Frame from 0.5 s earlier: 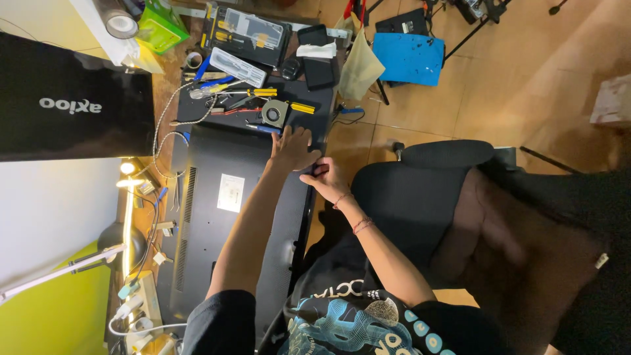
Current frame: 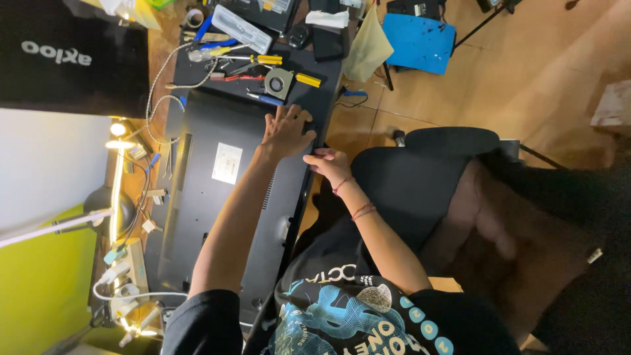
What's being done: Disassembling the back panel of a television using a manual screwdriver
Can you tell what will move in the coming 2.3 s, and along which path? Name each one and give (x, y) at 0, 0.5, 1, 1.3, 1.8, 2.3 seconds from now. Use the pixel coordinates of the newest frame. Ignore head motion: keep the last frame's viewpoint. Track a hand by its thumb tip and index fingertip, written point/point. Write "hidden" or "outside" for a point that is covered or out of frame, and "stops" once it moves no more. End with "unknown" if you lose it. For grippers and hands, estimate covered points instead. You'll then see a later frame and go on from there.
small dark pry tool: (314, 154) (309, 175) (299, 199) (295, 211) (294, 215) (299, 211)
left hand: (310, 134)/(306, 123) (302, 175)/(299, 143) (280, 252)/(269, 203) (282, 250)/(255, 225) (282, 243)/(272, 246) (282, 245)/(256, 232)
right hand: (301, 156)/(313, 151) (305, 169)/(311, 168) (291, 196)/(302, 185) (287, 208)/(299, 193) (286, 207)/(298, 198) (297, 218)/(303, 201)

